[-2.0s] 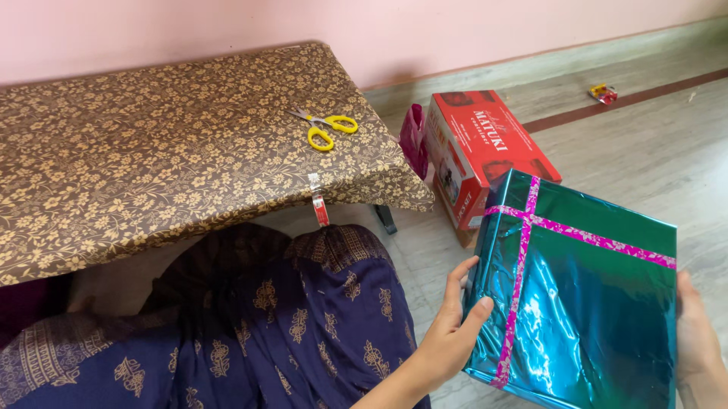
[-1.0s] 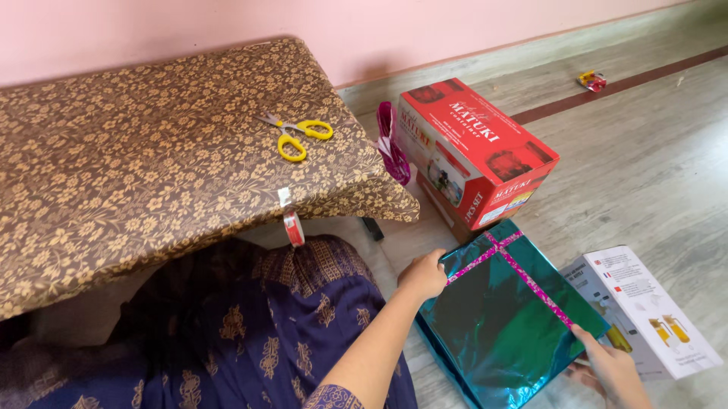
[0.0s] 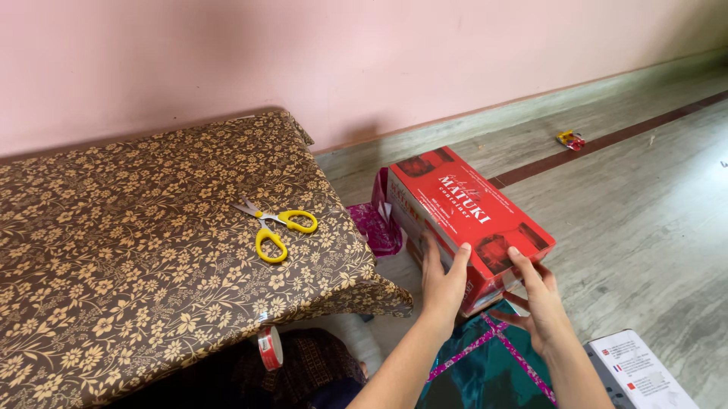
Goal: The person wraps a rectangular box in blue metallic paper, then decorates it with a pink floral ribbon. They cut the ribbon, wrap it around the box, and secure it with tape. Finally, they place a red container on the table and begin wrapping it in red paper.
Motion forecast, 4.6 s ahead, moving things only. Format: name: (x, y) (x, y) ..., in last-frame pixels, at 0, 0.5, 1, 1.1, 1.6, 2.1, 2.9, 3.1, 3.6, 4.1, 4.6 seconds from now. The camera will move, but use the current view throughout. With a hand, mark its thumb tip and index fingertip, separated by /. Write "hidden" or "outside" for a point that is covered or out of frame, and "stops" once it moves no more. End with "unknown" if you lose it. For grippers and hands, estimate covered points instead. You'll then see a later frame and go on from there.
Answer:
red Matuki container box: (466, 222) (495, 179) (310, 145) (258, 153) (101, 183) (133, 205) (139, 205) stops
left hand: (466, 243)/(426, 227) (498, 238)/(452, 203) (167, 165)/(132, 142) (57, 177)/(26, 156) outside outside outside outside outside outside unknown
right hand: (516, 255)/(525, 260) (557, 234)/(562, 229) (412, 179)/(377, 172) (350, 176)/(319, 172) (155, 157)/(143, 159) (190, 157)/(201, 173) (34, 262)/(11, 217) outside outside outside outside

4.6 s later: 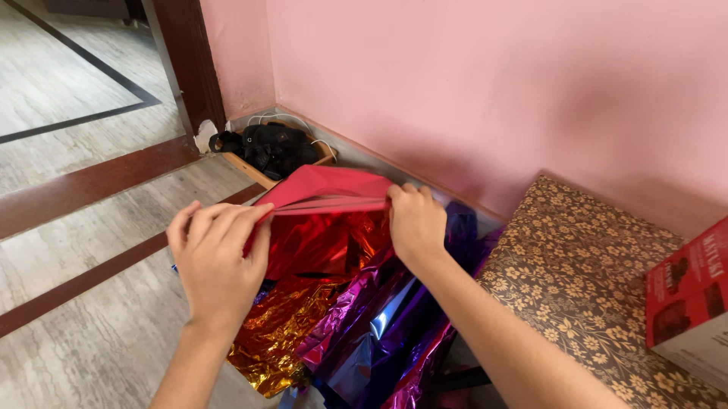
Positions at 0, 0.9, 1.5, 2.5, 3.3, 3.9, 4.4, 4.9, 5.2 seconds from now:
red Matuki container box: (694, 307) (694, 307) (694, 307) (694, 307) (694, 307) (694, 307) (694, 307) (705, 356) outside
red metallic wrapping paper sheet: (324, 210) (541, 140) (654, 124) outside outside outside outside outside outside
left hand: (264, 217)/(265, 208) (445, 78)/(464, 63) outside outside outside outside outside outside outside
right hand: (397, 205)/(393, 199) outside outside outside outside outside outside outside outside

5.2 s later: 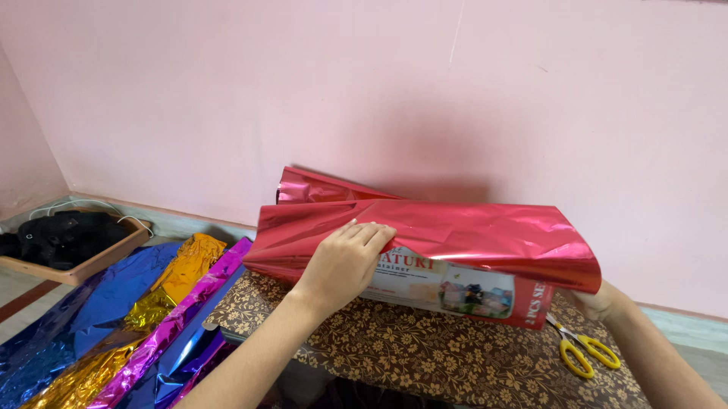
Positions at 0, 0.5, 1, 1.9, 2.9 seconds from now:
red Matuki container box: (457, 284) (608, 271) (660, 222) (402, 223) (393, 258)
red metallic wrapping paper sheet: (421, 233) (402, 234) (390, 271) (385, 313) (398, 332)
left hand: (377, 249)/(388, 233) (380, 274)/(397, 253) (374, 347)/(399, 328) outside/(428, 360) (282, 235)/(268, 222)
right hand: (535, 276)/(524, 256) (688, 278)/outside outside (474, 231)/(495, 181) (594, 352)/(588, 345)

